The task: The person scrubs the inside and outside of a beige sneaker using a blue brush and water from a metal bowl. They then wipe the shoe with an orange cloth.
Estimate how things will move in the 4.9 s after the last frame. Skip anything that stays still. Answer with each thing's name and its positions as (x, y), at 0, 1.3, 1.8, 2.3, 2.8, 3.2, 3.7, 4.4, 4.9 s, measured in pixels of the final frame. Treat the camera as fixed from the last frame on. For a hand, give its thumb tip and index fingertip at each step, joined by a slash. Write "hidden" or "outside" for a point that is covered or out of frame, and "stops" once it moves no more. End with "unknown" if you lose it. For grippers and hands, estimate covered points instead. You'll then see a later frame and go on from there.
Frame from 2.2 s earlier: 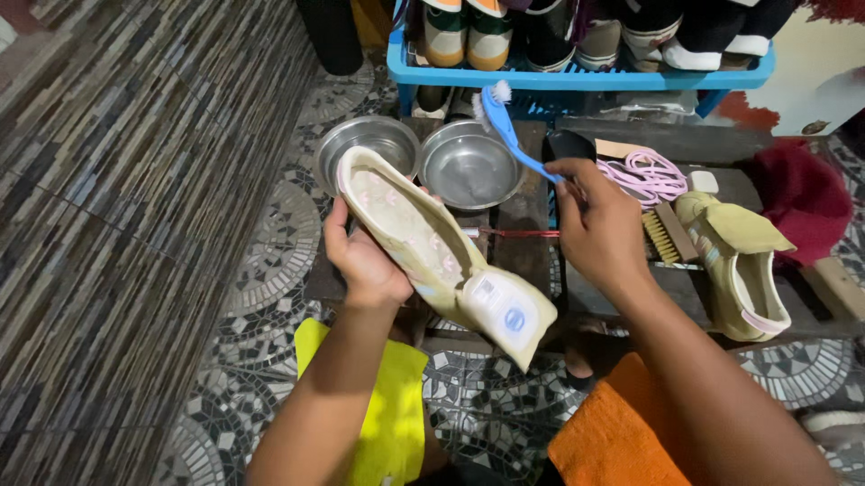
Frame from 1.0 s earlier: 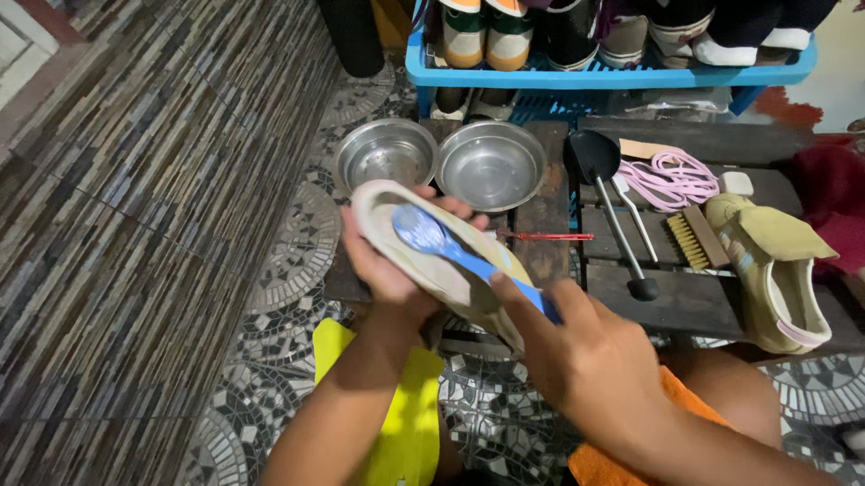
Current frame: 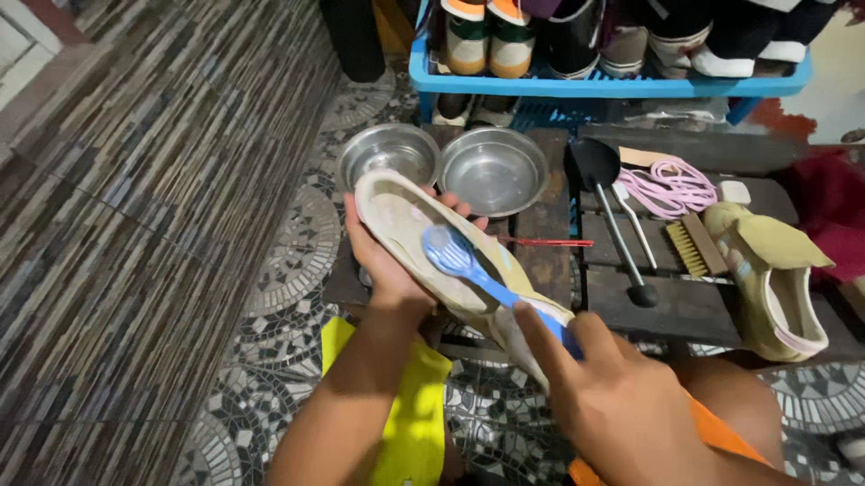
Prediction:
beige sneaker with pastel stripes: (449, 263) (471, 271) (458, 264) (453, 256) (464, 261) (467, 268) (465, 269) (455, 266) (457, 267)
blue long-handled brush: (497, 290) (486, 271) (490, 294) (486, 270) (478, 259) (485, 273) (498, 283) (503, 288) (484, 265)
left hand: (350, 200)/(430, 195) (377, 200)/(467, 203) (356, 196)/(442, 197) (360, 199)/(451, 202) (375, 201)/(467, 205) (379, 199)/(468, 207) (371, 198)/(457, 209) (359, 200)/(447, 203) (373, 198)/(465, 202)
right hand: (575, 373)/(523, 304) (522, 341)/(507, 290) (567, 370)/(522, 310) (554, 338)/(515, 288) (518, 328)/(499, 276) (550, 348)/(509, 295) (555, 351)/(527, 301) (577, 378)/(530, 311) (519, 346)/(511, 288)

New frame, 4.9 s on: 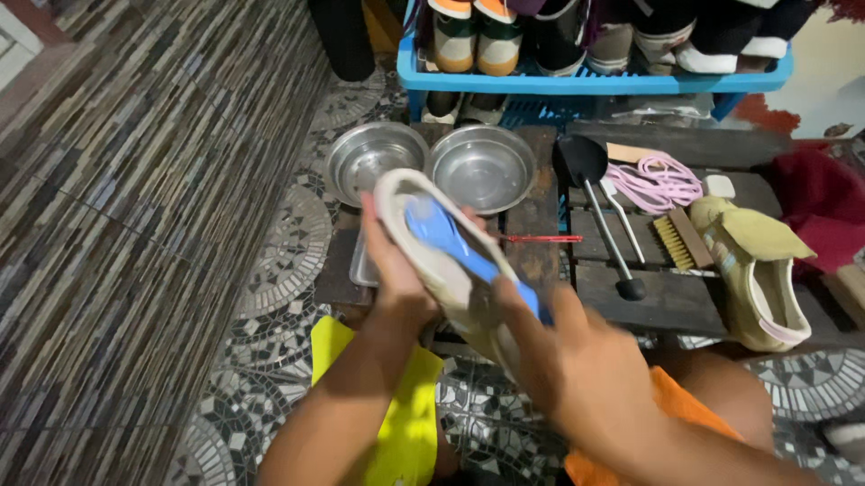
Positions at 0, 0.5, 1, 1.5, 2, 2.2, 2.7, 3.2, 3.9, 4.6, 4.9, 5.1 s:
blue long-handled brush: (476, 262) (484, 261) (492, 297) (481, 264) (483, 270) (480, 269) (482, 257) (492, 288) (493, 281) (481, 264) (476, 254) (482, 273)
left hand: (365, 196)/(457, 199) (393, 199)/(481, 218) (369, 194)/(456, 208) (379, 196)/(471, 214) (383, 185)/(484, 216) (373, 191)/(466, 207) (381, 187)/(482, 212) (360, 189)/(451, 202) (352, 190)/(454, 201) (354, 198)/(454, 204) (354, 199)/(438, 192) (342, 197)/(431, 180)
right hand: (510, 342)/(503, 284) (536, 341)/(505, 282) (570, 386)/(519, 316) (541, 327)/(500, 276) (544, 346)/(505, 290) (541, 324)/(504, 284) (533, 321)/(498, 276) (571, 362)/(521, 307) (554, 362)/(517, 304) (498, 347)/(504, 286) (521, 333)/(500, 279) (529, 344)/(502, 294)

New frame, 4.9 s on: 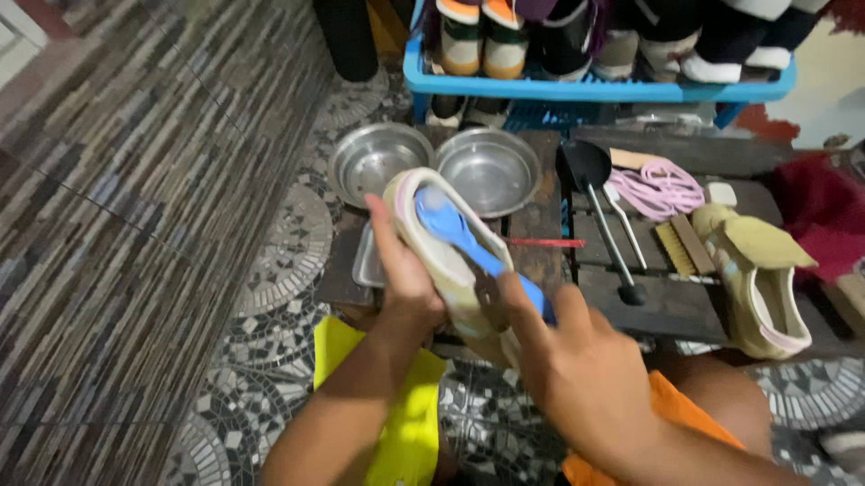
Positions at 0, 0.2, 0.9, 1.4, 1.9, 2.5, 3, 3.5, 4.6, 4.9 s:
blue long-handled brush: (484, 258) (490, 277) (487, 248) (491, 275) (495, 289) (481, 271) (492, 283) (500, 292) (503, 262) (487, 252)
left hand: (363, 201)/(446, 196) (351, 199)/(440, 183) (383, 193)/(463, 183) (364, 189)/(468, 210) (348, 193)/(445, 202) (384, 201)/(480, 208) (374, 188)/(468, 196) (370, 186)/(462, 197) (375, 188)/(465, 181) (382, 196)/(481, 206)
right hand: (527, 338)/(508, 283) (536, 349)/(510, 298) (521, 325)/(507, 269) (542, 357)/(513, 299) (555, 373)/(519, 312) (515, 348)/(501, 289) (575, 351)/(524, 297) (584, 348)/(532, 291) (554, 342)/(529, 285) (535, 320)/(506, 264)

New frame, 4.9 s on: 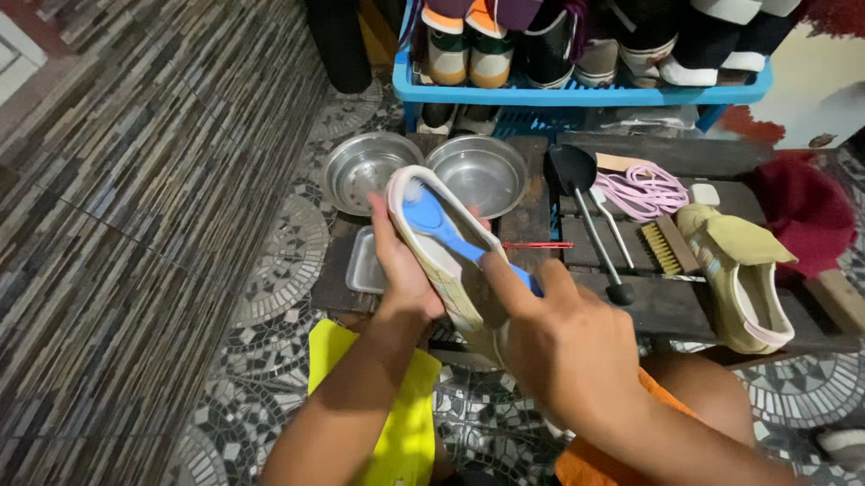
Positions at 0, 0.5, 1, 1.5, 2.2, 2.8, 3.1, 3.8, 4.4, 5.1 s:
beige sneaker with pastel stripes: (454, 263) (450, 262) (434, 260) (423, 253) (451, 257) (423, 254) (430, 256) (422, 258) (454, 268) (445, 255)
blue long-handled brush: (470, 251) (473, 251) (483, 276) (479, 281) (471, 243) (482, 279) (470, 258) (485, 298) (481, 288) (468, 265)
left hand: (369, 199)/(465, 207) (363, 198)/(452, 197) (335, 202)/(432, 192) (318, 198)/(407, 183) (365, 203)/(460, 195) (322, 195)/(409, 179) (337, 198)/(410, 170) (320, 194)/(411, 191) (366, 195)/(460, 199) (354, 187)/(457, 198)
right hand: (517, 316)/(488, 262) (525, 326)/(495, 268) (542, 350)/(507, 297) (543, 364)/(501, 300) (494, 303)/(486, 262) (537, 366)/(504, 300) (503, 332)/(489, 280) (561, 387)/(515, 315) (555, 370)/(514, 305) (497, 332)/(491, 281)

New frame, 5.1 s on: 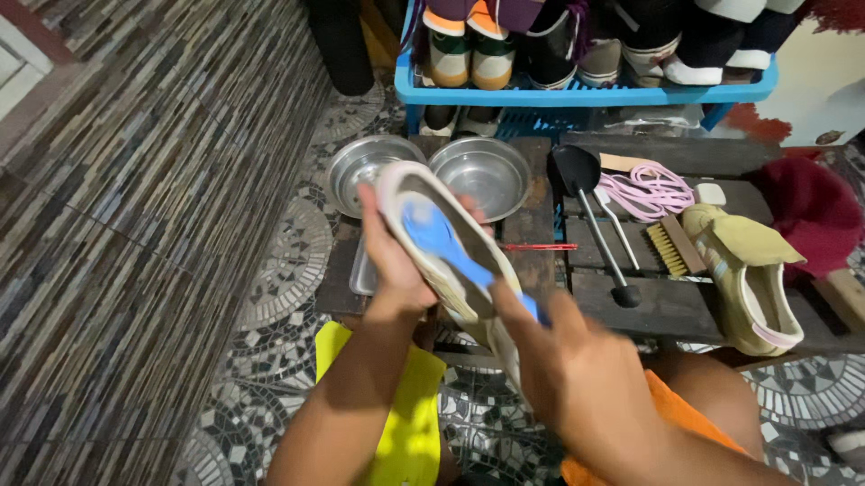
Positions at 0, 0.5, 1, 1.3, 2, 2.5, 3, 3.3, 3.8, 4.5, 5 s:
beige sneaker with pastel stripes: (450, 259) (435, 255) (440, 259) (432, 254) (444, 255) (436, 251) (434, 256) (446, 262) (454, 263) (423, 250) (435, 259)
blue long-handled brush: (473, 269) (482, 276) (482, 268) (484, 275) (471, 240) (476, 255) (475, 262) (477, 259) (476, 254) (485, 283) (481, 294)
left hand: (359, 191)/(462, 202) (334, 195)/(420, 175) (348, 203)/(429, 178) (336, 199)/(414, 165) (361, 200)/(436, 173) (346, 197)/(415, 163) (344, 199)/(416, 169) (358, 211)/(463, 203) (363, 209)/(456, 193) (320, 188)/(413, 184) (340, 193)/(432, 192)
right hand: (503, 337)/(496, 285) (523, 344)/(509, 292) (535, 333)/(505, 284) (542, 350)/(507, 293) (513, 311)/(491, 263) (520, 323)/(495, 275) (504, 319)/(495, 277) (526, 321)/(502, 275) (524, 325)/(499, 270) (557, 360)/(513, 297) (565, 362)/(513, 308)

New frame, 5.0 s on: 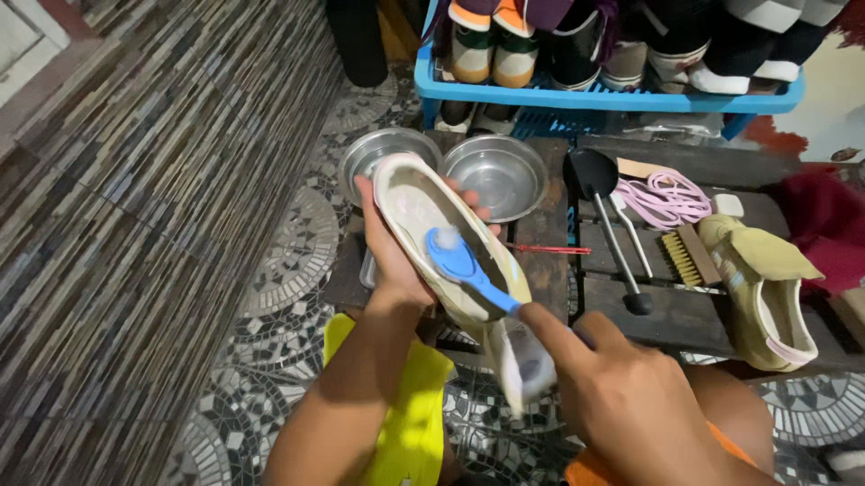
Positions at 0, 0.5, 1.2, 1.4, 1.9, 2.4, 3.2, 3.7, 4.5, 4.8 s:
beige sneaker with pastel stripes: (453, 257) (463, 259) (443, 252) (464, 265) (463, 264) (454, 258) (469, 265) (445, 240) (533, 237) (515, 246)
blue long-handled brush: (496, 294) (489, 273) (497, 276) (491, 251) (496, 260) (498, 271) (499, 259) (566, 208) (643, 189) (600, 179)
left hand: (359, 185)/(454, 189) (370, 195)/(486, 209) (338, 197)/(423, 171) (381, 205)/(458, 177) (380, 205)/(459, 178) (362, 197)/(442, 172) (386, 201)/(466, 183) (325, 235)/(409, 187) (465, 317)/(479, 204) (512, 274)/(498, 212)
right hand: (579, 367)/(529, 310) (557, 334)/(519, 289) (536, 346)/(521, 298) (553, 323)/(515, 267) (543, 328)/(519, 278) (532, 330)/(524, 288) (542, 329)/(523, 276) (612, 271)/(586, 246) (573, 240)/(598, 244) (556, 255)/(581, 259)

